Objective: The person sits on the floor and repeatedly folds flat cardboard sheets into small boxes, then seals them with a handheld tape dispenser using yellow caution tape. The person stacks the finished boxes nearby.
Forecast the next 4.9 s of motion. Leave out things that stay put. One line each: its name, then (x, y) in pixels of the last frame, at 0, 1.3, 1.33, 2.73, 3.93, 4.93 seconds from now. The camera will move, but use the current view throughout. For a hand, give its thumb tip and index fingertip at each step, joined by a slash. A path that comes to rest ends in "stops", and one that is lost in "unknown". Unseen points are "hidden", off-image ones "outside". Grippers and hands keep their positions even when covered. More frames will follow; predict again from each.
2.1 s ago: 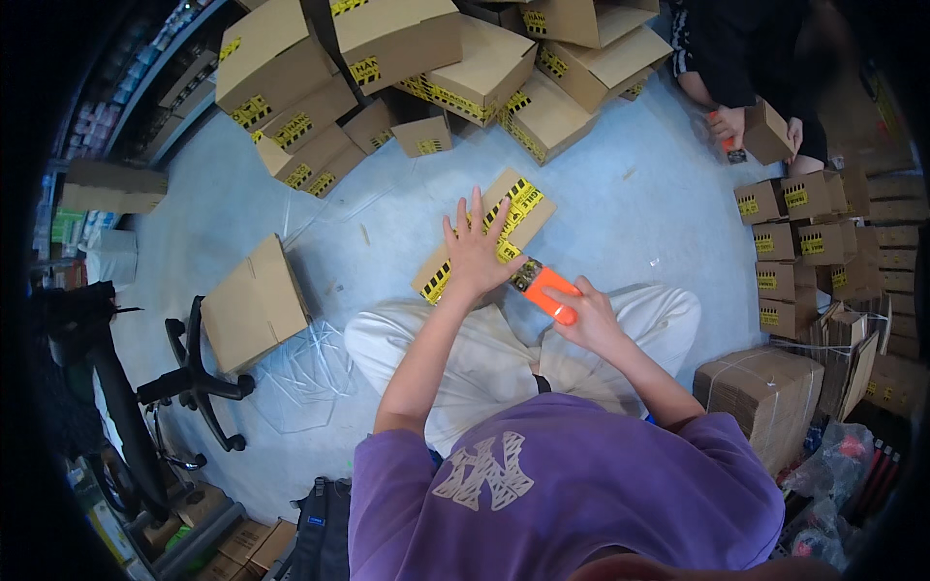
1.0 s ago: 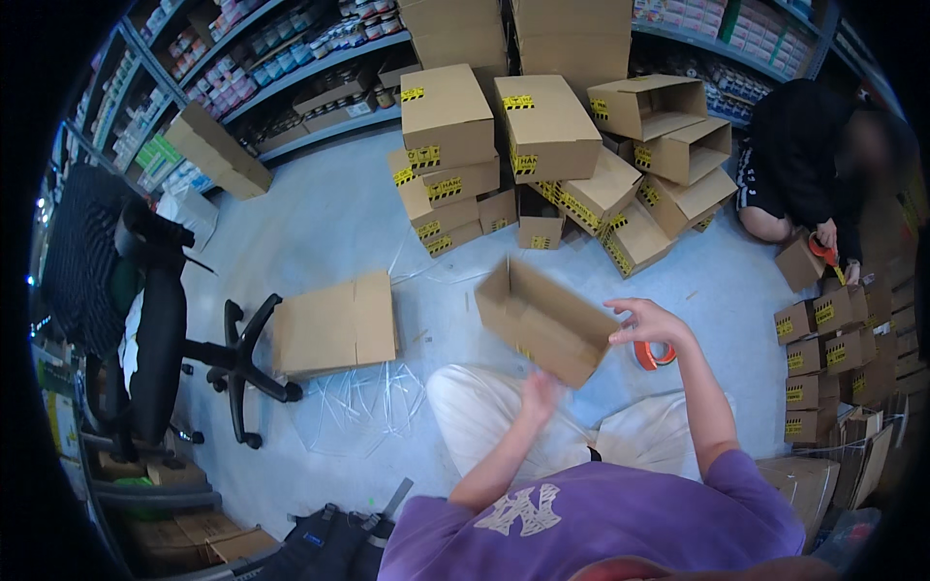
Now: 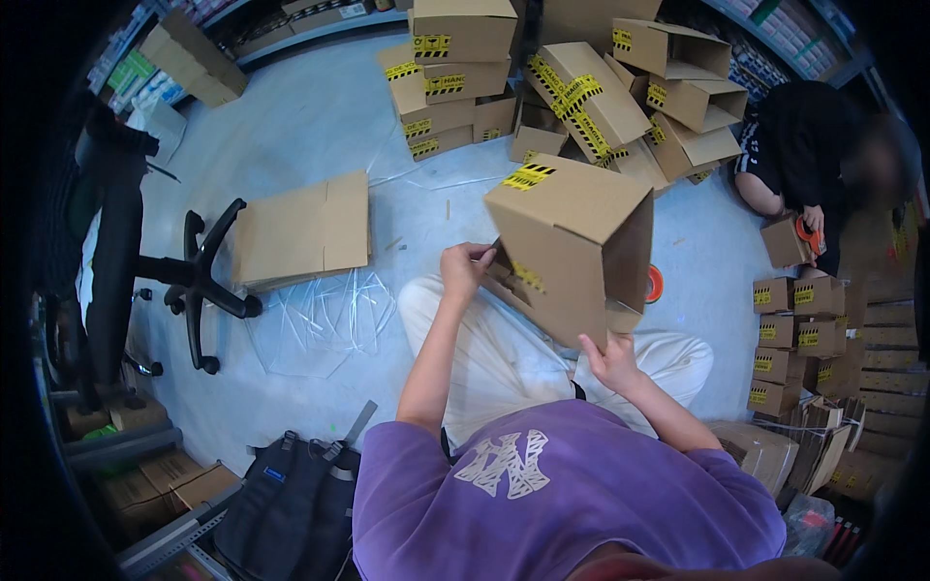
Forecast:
cardboard box with yellow tape: (509, 290) (531, 310) (530, 309) (603, 314) (602, 275) (576, 329)
cardboard box with yellow tape: (570, 247) (568, 268) (570, 270) (598, 288) (575, 277) (540, 301)
cardboard box with yellow tape: (586, 97) (586, 97) (586, 97) (586, 97) (608, 130) (577, 261)
left hand: (490, 251)/(487, 245) (492, 256)/(491, 245) (495, 256)/(494, 245) (541, 233)/(554, 207) (496, 241)/(490, 234) (469, 189)/(481, 186)
right hand: (580, 337)/(586, 320) (605, 339)/(605, 326) (607, 343)/(607, 329) (645, 346)/(660, 301) (653, 175)/(630, 178) (587, 345)/(656, 303)

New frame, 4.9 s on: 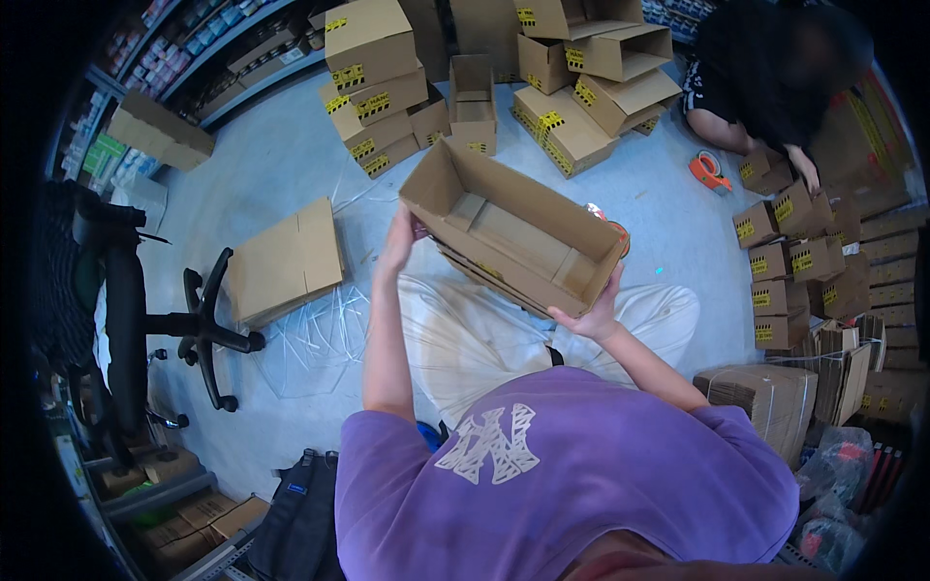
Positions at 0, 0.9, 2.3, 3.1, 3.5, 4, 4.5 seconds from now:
cardboard box with yellow tape: (491, 275) (494, 276) (510, 277) stops
cardboard box with yellow tape: (511, 228) (540, 202) (547, 233) (565, 238) (585, 245) (563, 242) (564, 246)
left hand: (406, 189)/(423, 184) (422, 216)/(429, 213) (464, 223)/(468, 200) (478, 197)/(488, 193) (483, 237)/(498, 181) (473, 230)/(486, 202) (487, 183)/(495, 159)
right hand: (550, 308)/(605, 251) (579, 286)/(633, 212) (579, 320)/(596, 283) (605, 326)/(622, 281) (620, 337)/(630, 308) (606, 331)/(622, 297) (596, 329)/(630, 266)

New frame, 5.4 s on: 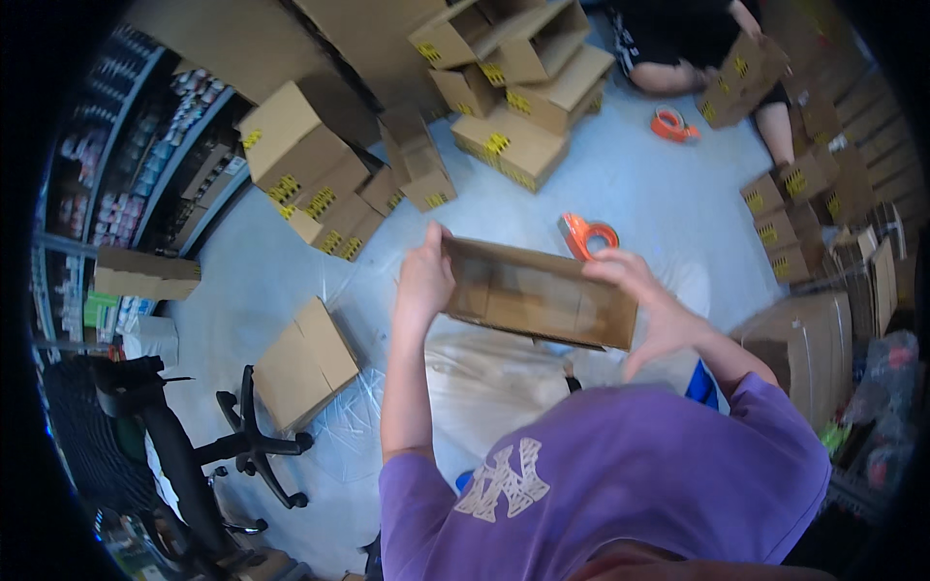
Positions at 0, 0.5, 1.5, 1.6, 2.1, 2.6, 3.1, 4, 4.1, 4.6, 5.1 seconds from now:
cardboard box with yellow tape: (535, 292) (486, 301) (489, 310) (487, 314) stops
cardboard box with yellow tape: (416, 157) (421, 169) (470, 234) (464, 252) (449, 253) (451, 246) (456, 273) (454, 282) stops
cardboard box with yellow tape: (509, 145) (509, 145) (509, 145) (509, 145) (509, 145) (509, 145) (509, 145) (509, 145) (509, 145) (480, 144) (471, 127)
left hand: (444, 261)/(443, 237) (400, 276)/(391, 257) (388, 273)/(381, 264) (392, 276)/(384, 262) (376, 274)/(370, 242) (363, 264)/(356, 235) (351, 216)/(347, 178) (289, 270)/(243, 233) (290, 317)/(240, 285) (301, 344)/(269, 323) (312, 262)/(296, 226)
right hand: (601, 329)/(586, 263) (466, 197)/(456, 190) (588, 206)/(601, 97) (586, 242)/(617, 114) (552, 293)/(588, 197) (545, 300)/(579, 222) (550, 319)/(575, 267) (580, 156)/(585, 168) (565, 149)/(586, 168) (504, 158)/(522, 155) (553, 129)/(574, 129)

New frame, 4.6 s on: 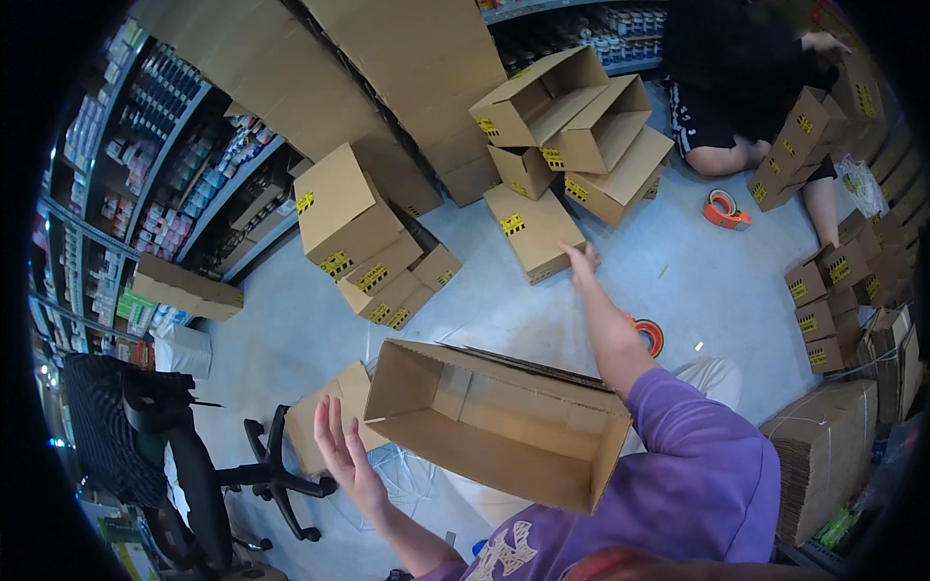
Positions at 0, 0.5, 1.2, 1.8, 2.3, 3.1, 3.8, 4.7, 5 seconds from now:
cardboard box with yellow tape: (497, 424) (497, 424) (501, 448) (502, 489) (546, 424) (506, 395) (513, 374) stops
cardboard box with yellow tape: (535, 229) (539, 265) (445, 473) (446, 452) outside (433, 573) (428, 442) (445, 406) (422, 414)
cardboard box with yellow tape: (597, 126) (597, 126) (597, 126) (597, 126) (597, 126) (597, 126) (597, 126) (559, 212) (530, 240)
left hand: (347, 432)/(316, 404) (367, 377)/(352, 338) (399, 360)/(376, 318) (353, 356)/(341, 281) (533, 439)/(511, 427) (534, 455)/(513, 451) (336, 254)/(339, 245) (328, 273)/(338, 266) (279, 296)/(273, 237)
right hand: (557, 241)/(575, 237) (614, 255)/(634, 255) (597, 417)/(703, 448) (585, 452)/(709, 268) (494, 407)/(592, 259) (484, 459)/(511, 414) (515, 457)/(522, 414) (598, 210)/(568, 212) (581, 258)/(558, 273)

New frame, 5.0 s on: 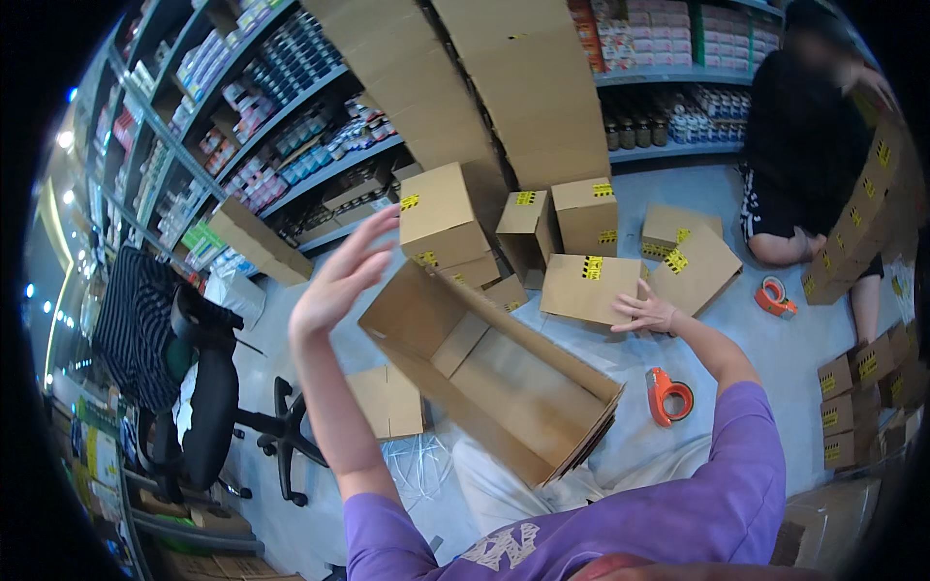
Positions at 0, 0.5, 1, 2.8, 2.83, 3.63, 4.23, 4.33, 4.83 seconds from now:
cardboard box with yellow tape: (490, 372) (490, 372) (521, 357) (526, 391) stops
cardboard box with yellow tape: (593, 290) (628, 290) (527, 141) (431, 374) (433, 373) (520, 389) stops
cardboard box with yellow tape: (695, 272) (695, 272) (695, 272) hidden hidden (714, 290) (733, 179) (697, 167) (276, 113)
left hand: (389, 260)/(393, 215) (408, 384)/(399, 316) (483, 373)/(462, 358) (325, 263)/(356, 220) (324, 266)/(358, 220) (236, 342)/(220, 275) (532, 273)/outside unknown
right hand: (634, 317)/(610, 325) (680, 282)/(688, 228) (687, 3)/(664, 27) (557, 451)/(629, 318) (558, 451)/(627, 322) (698, 306)/(707, 305) (779, 255)/(789, 229) (872, 290)/(887, 231) unknown

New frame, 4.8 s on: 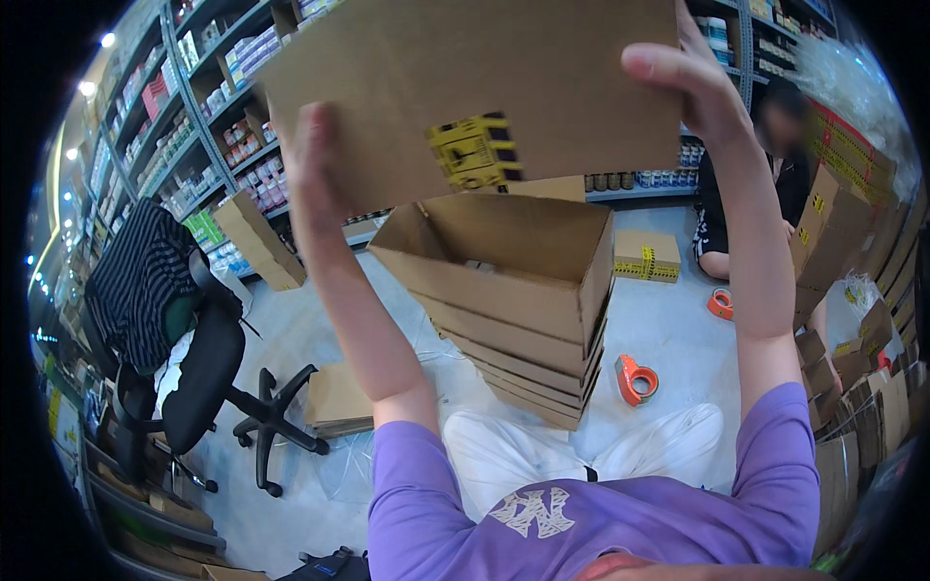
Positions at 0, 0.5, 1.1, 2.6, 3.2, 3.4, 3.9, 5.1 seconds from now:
cardboard box with yellow tape: (497, 261) (532, 241) (512, 245) (510, 242) (510, 246) (506, 233) (507, 229) (509, 221)
cardboard box with yellow tape: (472, 94) (528, 102) (506, 110) (490, 141) (490, 143) (493, 146) (539, 142) (515, 145)
left hand: (310, 120)/(288, 106) (560, 247)/(522, 203) (582, 259)/(565, 229) (584, 259)/(572, 235) (597, 257)/(585, 231) (609, 247)/(599, 223) (620, 237)/(616, 225) (420, 141)/(419, 92)
right hand: (647, 48)/outside (624, 37)/(606, 53) (567, 74)/outside (512, 125)/(550, 24) (505, 109)/(562, 23) (521, 85)/(592, 19) (603, 90)/(638, 37) (589, 178)/(605, 79)

